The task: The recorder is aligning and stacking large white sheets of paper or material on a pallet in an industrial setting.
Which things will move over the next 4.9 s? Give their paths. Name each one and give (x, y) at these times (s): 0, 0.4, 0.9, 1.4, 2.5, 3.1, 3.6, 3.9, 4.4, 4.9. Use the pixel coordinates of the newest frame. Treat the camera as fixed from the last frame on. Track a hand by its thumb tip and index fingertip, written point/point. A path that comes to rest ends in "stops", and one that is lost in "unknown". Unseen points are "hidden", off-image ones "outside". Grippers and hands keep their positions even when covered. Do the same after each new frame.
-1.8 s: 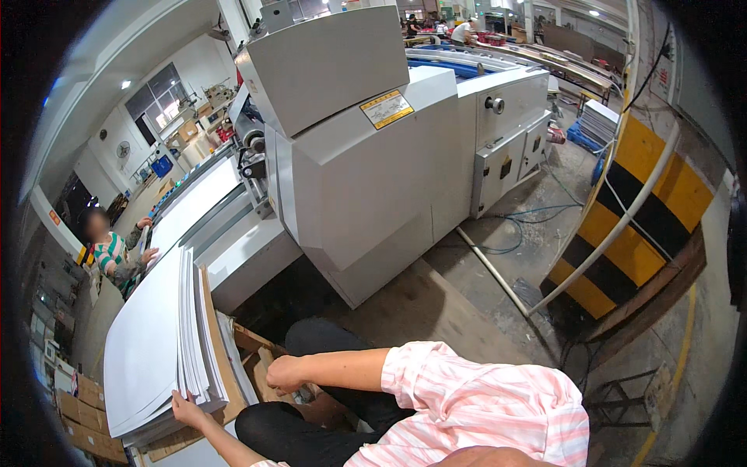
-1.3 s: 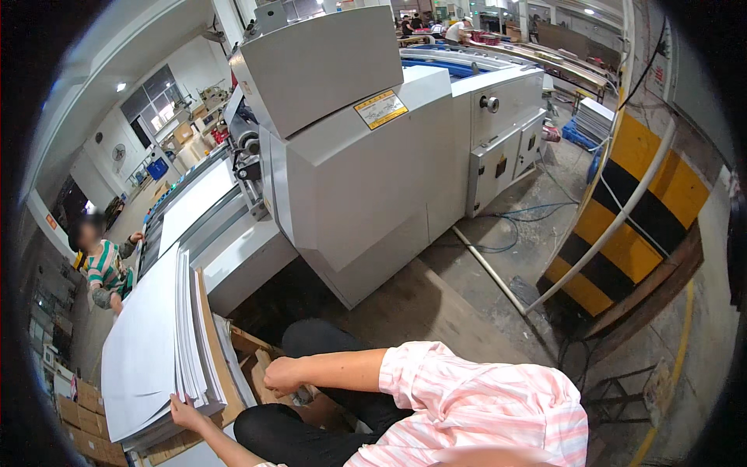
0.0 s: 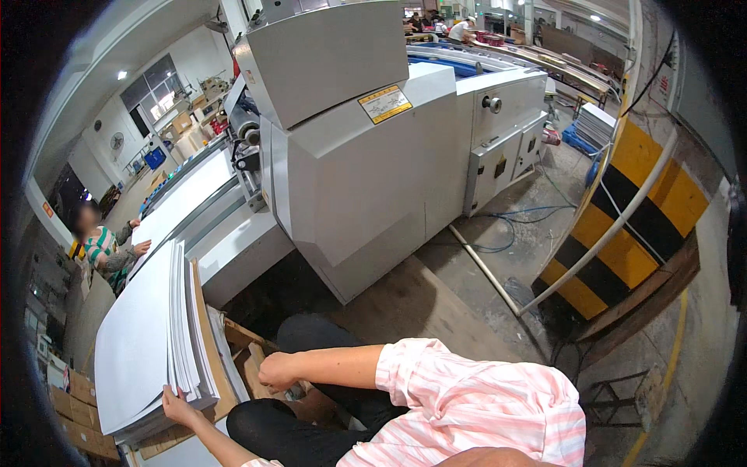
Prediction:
stack of large white sheets: (138, 341) (136, 342) (138, 341) (140, 340) (135, 340) (134, 335) (138, 320) (138, 324) (141, 317) (141, 325)
left hand: (163, 386)/(168, 385) (162, 387)/(166, 385) (162, 389)/(163, 387) (160, 388)/(165, 387) (156, 396)/(158, 397) (167, 406)/(166, 399) (164, 413)/(158, 411) (167, 412)/(167, 408) (164, 410)/(156, 404) (165, 414)/(165, 408)
right hand: (276, 392)/(274, 383) (276, 394)/(274, 384) (276, 392)/(275, 384) (276, 394)/(274, 385) (272, 403)/(268, 394) (167, 398)/(166, 388) (141, 381)/(147, 377) (167, 391)/(169, 383) (149, 382)/(151, 380) (168, 399)/(169, 390)

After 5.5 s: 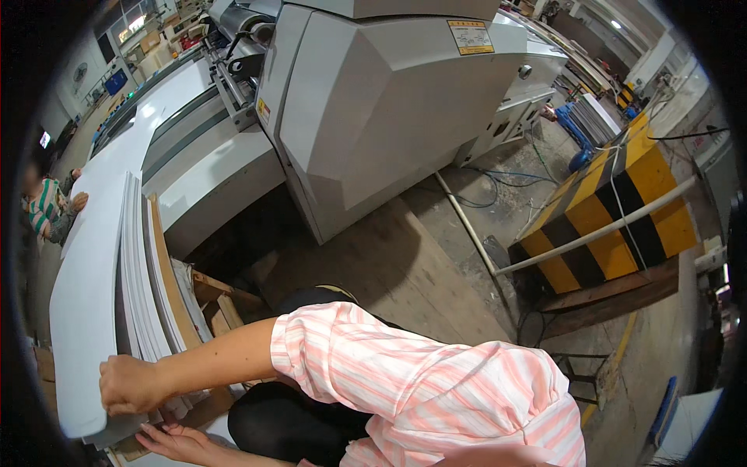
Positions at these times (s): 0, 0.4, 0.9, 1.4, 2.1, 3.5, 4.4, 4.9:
stack of large white sheets: (89, 301) (93, 302) (91, 293) (94, 304) (96, 294) (97, 293) (98, 301) (96, 284)
right hand: (118, 408)/(119, 403) (149, 422)/(149, 409) (119, 408)/(124, 403) (151, 427)/(149, 412) (140, 409)/(142, 401) (144, 423)/(141, 411) (157, 427)/(157, 410) (106, 389)/(120, 391)

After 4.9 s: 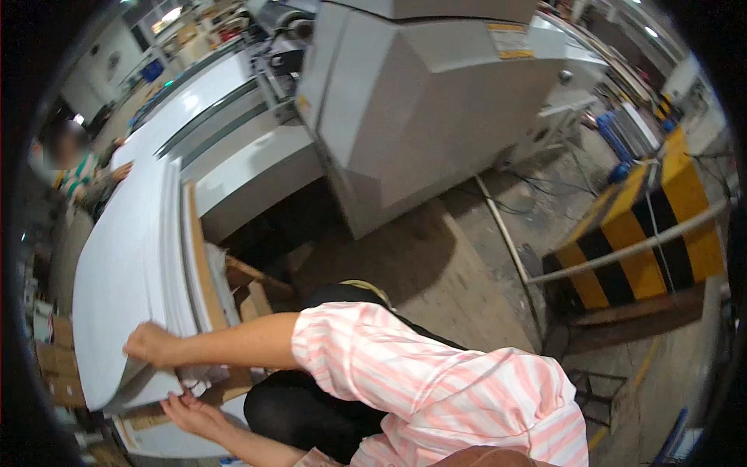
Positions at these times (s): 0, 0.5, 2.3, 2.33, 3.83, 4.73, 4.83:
stack of large white sheets: (120, 274) (109, 335) (98, 348) stops
left hand: (164, 409)/(157, 409) (177, 386)/(163, 384) (190, 378)/(172, 374) (195, 375)/(176, 372) (160, 379)/(155, 372) (162, 377)/(159, 374) (160, 374)/(160, 378)
right hand: (122, 371)/(136, 374) (158, 381)/(158, 375) (141, 347)/(143, 345) (136, 339)/(140, 341) (161, 352)/(150, 357) (151, 354)/(146, 350) (149, 354)/(146, 349)

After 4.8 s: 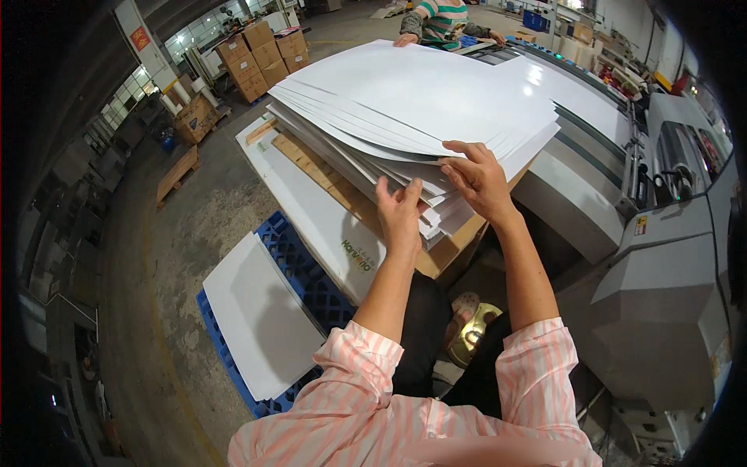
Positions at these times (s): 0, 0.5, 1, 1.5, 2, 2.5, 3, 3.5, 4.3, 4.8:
stack of large white sheets: (412, 102) (413, 92) (411, 103) (406, 102) (393, 107) (402, 93) (381, 109) (400, 91) (404, 108) (403, 106)
left hand: (417, 181)/(397, 177) (414, 184)/(424, 197) (412, 187)/(423, 190) (413, 184)/(416, 178) (429, 193)/(433, 203) (426, 189)/(434, 205) (433, 192)/(435, 193) (434, 196)/(437, 188) (416, 189)/(405, 176) (416, 187)/(404, 177)
right hand: (447, 170)/(447, 164) (455, 137)/(443, 143) (441, 176)/(427, 165) (445, 183)/(434, 169) (448, 178)/(442, 159) (475, 133)/(460, 143) (440, 176)/(437, 170) (474, 137)/(459, 149) (444, 182)/(437, 173) (434, 181)/(441, 181)

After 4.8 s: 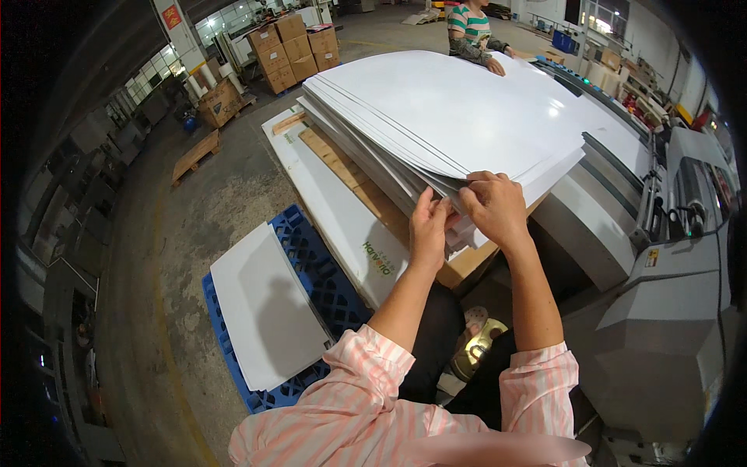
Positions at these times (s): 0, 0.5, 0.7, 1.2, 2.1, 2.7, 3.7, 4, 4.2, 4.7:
stack of large white sheets: (441, 117) (428, 117) (440, 105) (424, 117) (430, 104) (419, 115) stops
left hand: (445, 199)/(432, 187) (456, 200)/(459, 212) (460, 207)/(461, 216) (459, 208)/(463, 212) (458, 206)/(450, 189) (447, 199)/(442, 186) (449, 196)/(439, 185) (449, 199)/(445, 190) (443, 195)/(442, 190) (446, 194)/(454, 193)
right hand: (464, 195)/(470, 195) (475, 183)/(472, 174) (508, 154)/(493, 155) (472, 192)/(459, 179) (493, 159)/(482, 160) (481, 197)/(460, 180) (462, 198)/(469, 192) (469, 188)/(470, 189) (470, 187)/(470, 186) (463, 193)/(466, 190)

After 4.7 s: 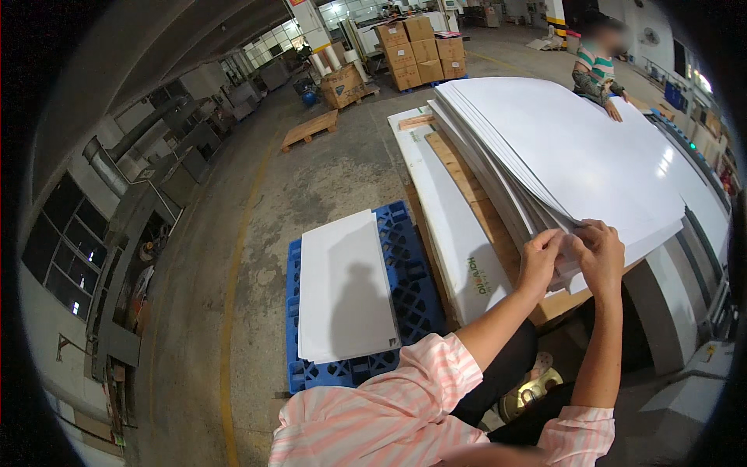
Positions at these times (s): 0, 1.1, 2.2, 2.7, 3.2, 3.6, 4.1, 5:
stack of large white sheets: (552, 152) (568, 159) (603, 166) (585, 167) (578, 163) (578, 161) (580, 155) (573, 149)
left hand: (560, 233)/(567, 235) (565, 242)/(567, 253) (552, 249)/(556, 237) (550, 237)/(543, 221) (554, 236)/(550, 221) (557, 236)/(536, 220) (561, 249)/(561, 259) (564, 243)/(571, 248)
right hand: (577, 237)/(580, 235) (580, 231)/(582, 221) (593, 210)/(585, 224) (578, 253)/(569, 225) (572, 247)/(575, 242) (585, 232)/(590, 227) (610, 211)/(601, 215) (594, 222)/(590, 220)

